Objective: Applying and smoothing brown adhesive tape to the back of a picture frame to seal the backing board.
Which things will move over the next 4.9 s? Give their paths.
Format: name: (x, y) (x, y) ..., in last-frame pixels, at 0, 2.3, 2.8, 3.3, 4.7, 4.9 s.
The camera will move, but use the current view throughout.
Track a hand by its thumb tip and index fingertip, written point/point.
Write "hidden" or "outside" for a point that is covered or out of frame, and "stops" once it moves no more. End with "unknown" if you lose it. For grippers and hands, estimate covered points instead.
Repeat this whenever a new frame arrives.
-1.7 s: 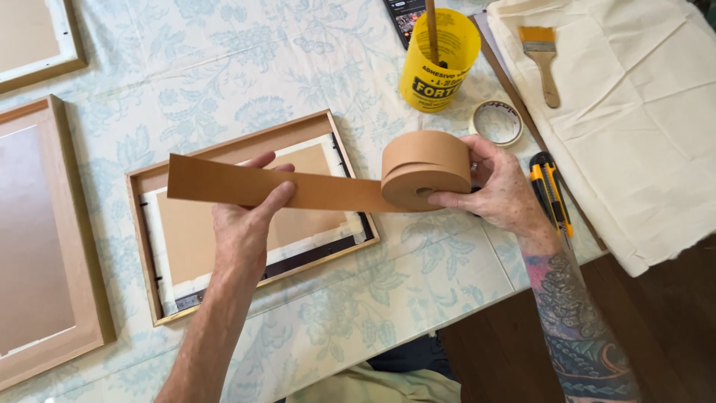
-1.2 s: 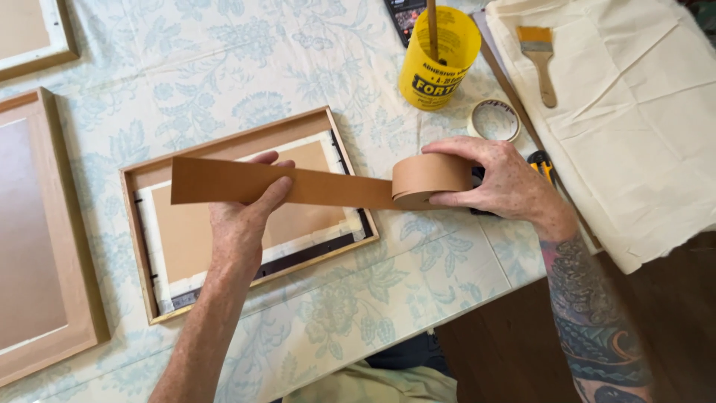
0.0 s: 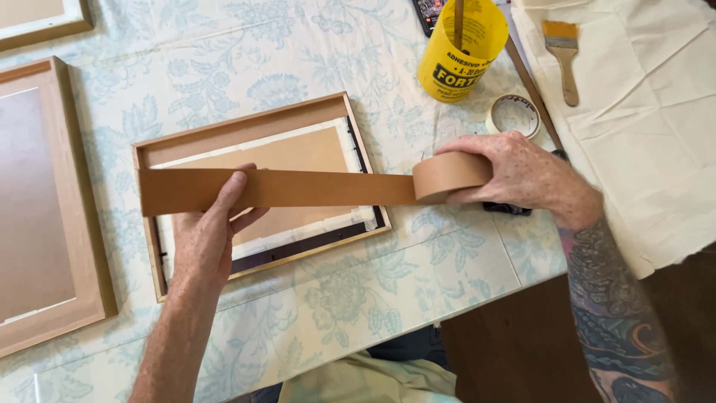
roll of brown paper tape: (450, 177) hidden hidden (459, 189) (436, 176) (436, 176)
strip of brown paper tape: (277, 188) (222, 238) (224, 239) (276, 246) (258, 246) (258, 247)
left hand: (240, 177)/(236, 168) (167, 286)/(153, 277) (166, 284)/(152, 278) (170, 289)/(157, 279) (174, 274)/(168, 283) (175, 275)/(168, 283)

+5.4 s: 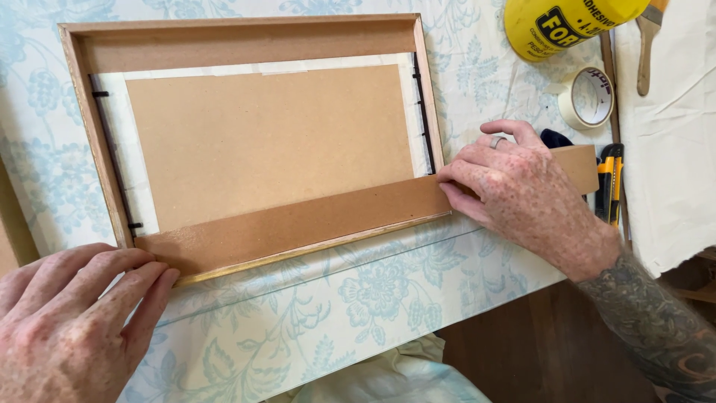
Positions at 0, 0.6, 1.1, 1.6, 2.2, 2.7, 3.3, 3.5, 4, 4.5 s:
roll of brown paper tape: (574, 169) (574, 169) (574, 169) (516, 177) (604, 174) (588, 181) outside stops
strip of brown paper tape: (300, 225) (299, 224) (299, 222) (327, 219) (330, 214) (552, 382) (611, 338) (602, 341) (554, 306) (555, 294)
left hand: (166, 257)/(159, 270) (167, 258)/(158, 270) (167, 257)/(158, 269) (231, 245)/(214, 240) (475, 202)/(461, 201) (588, 350)/(574, 335) (619, 293)/(614, 252) (639, 272)/(656, 232) (611, 205)/(607, 183) (612, 188)/(603, 175)
right hand: (442, 182)/(444, 179) (441, 203)/(443, 178) (442, 202)/(440, 183) (493, 187)/(505, 140) (569, 186)/(613, 114) (594, 131)/(545, 111) (628, 285)/(647, 254) (629, 263)/(638, 230) (619, 199)/(615, 180) (639, 184)/(618, 173)

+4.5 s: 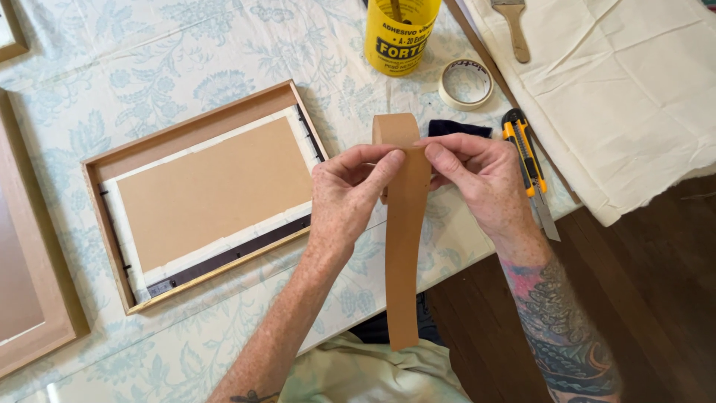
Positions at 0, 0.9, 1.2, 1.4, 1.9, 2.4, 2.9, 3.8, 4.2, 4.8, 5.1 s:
strip of brown paper tape: (403, 252) (405, 248) (406, 249) (407, 248) (406, 248) (405, 249) (412, 259) (409, 255) (406, 263) stops
left hand: (402, 157)/(402, 150) (403, 155)/(401, 145) (407, 160)/(403, 148) (406, 161)/(403, 148) (404, 165)/(395, 131) (414, 162)/(410, 151) (423, 171)/(418, 161) (404, 177)/(402, 175) (406, 183)/(407, 171) (412, 169)/(405, 172) (364, 173)/(361, 171)
right hand: (430, 148)/(421, 145) (427, 162)/(429, 145) (426, 159)/(429, 146) (422, 161)/(429, 148) (427, 159)/(433, 148) (425, 162)/(431, 151) (437, 162)/(434, 142) (458, 165)/(451, 147) (424, 173)/(426, 168) (424, 179)/(424, 169) (429, 177)/(430, 174)

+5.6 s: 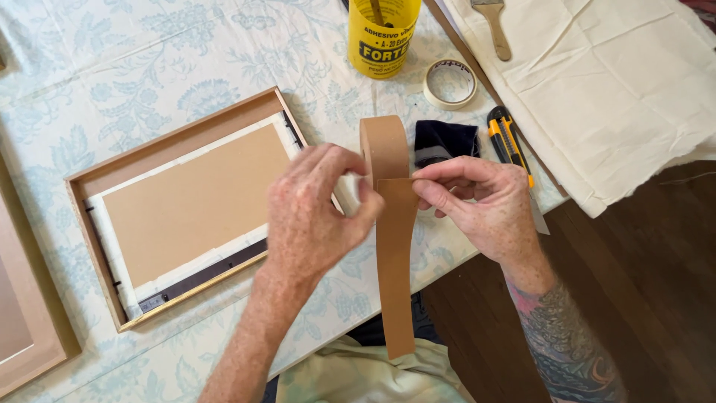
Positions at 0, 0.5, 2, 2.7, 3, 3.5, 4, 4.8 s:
yellow and black utility knife: (509, 146) (509, 146) (580, 166) (560, 159) (517, 154) (509, 143) (521, 145) (623, 106)
left hand: (367, 185)/(370, 172) (383, 185)/(386, 190) (358, 175)/(369, 187) (366, 174)/(378, 176) (381, 186)/(381, 172) (406, 194)/(398, 175) (409, 197)/(400, 178) (404, 202)/(411, 193)
right hand: (416, 185)/(416, 180) (434, 174)/(420, 162) (545, 184)/(534, 164) (521, 162)/(515, 168) (476, 162)/(476, 158) (484, 140)/(470, 143) (499, 144)/(483, 145) (594, 94)/(574, 96)

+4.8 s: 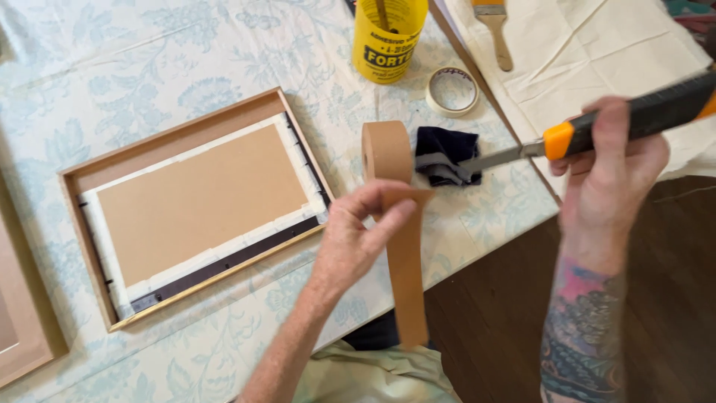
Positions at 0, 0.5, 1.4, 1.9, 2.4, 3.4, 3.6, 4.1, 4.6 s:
roll of brown paper tape: (386, 152) (386, 152) (383, 137) (362, 123) (357, 129) stops
strip of brown paper tape: (407, 271) (396, 213) (359, 196) (251, 342) (238, 338) stops
yellow and black utility knife: (632, 119) (510, 153) (489, 156) stops
black foam brush with wooden handle: (383, 17) (383, 17) (383, 17) (383, 17) (383, 17) (414, 16) (415, 22) (417, 26) outside
yellow plastic adhesive container: (388, 39) (388, 39) (388, 39) (388, 39) (388, 39) (399, 27) (399, 28) (399, 28) (379, 27)
left hand: (410, 205)/(417, 196) (394, 119)/(388, 97) (308, 129)/(297, 104) (140, 380)/(113, 391) (172, 314)/(98, 331) (407, 66)/outside (410, 70)/outside (409, 69)/outside (390, 75)/(336, 1)
right hand: (604, 106)/(582, 107) (503, 166)/(518, 152) (396, 143)/(383, 89) (365, 114)/(378, 88) (363, 98)/(386, 91) outside outside outside (508, 10)/outside

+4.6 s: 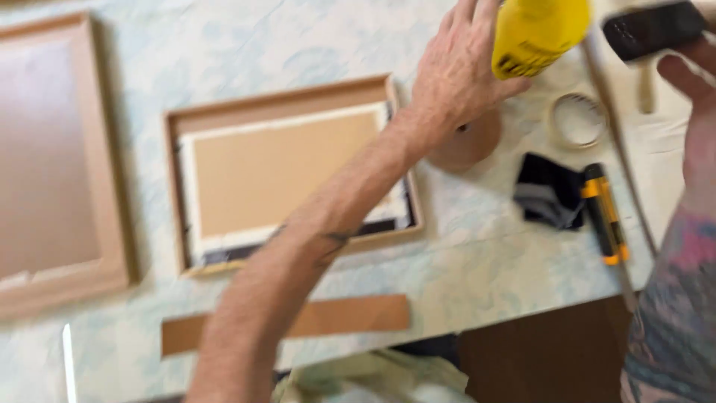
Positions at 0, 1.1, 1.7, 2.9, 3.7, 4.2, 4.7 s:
strip of brown paper tape: (302, 320) (306, 323) (317, 315) (321, 308) (321, 311) (315, 309) (321, 312)
black foam brush with wooden handle: (677, 25) (418, 299) (195, 371) (453, 310) (288, 357) (477, 325) (266, 340)
yellow plastic adhesive container: (535, 34) (440, 115) hidden hidden hidden hidden hidden
left hand: (522, 88)/outside (181, 360)/(173, 354) (194, 358)/(193, 354) (214, 353)/(210, 345) (203, 357)/(199, 351) (211, 358)/(204, 344) (205, 357)/(200, 350)
right hand: (701, 47)/(690, 31) (450, 278)/(437, 275) (203, 372)/(202, 353) (450, 309)/(457, 298) (293, 365)/(291, 344) (474, 314)/(484, 309) (268, 348)/(265, 333)

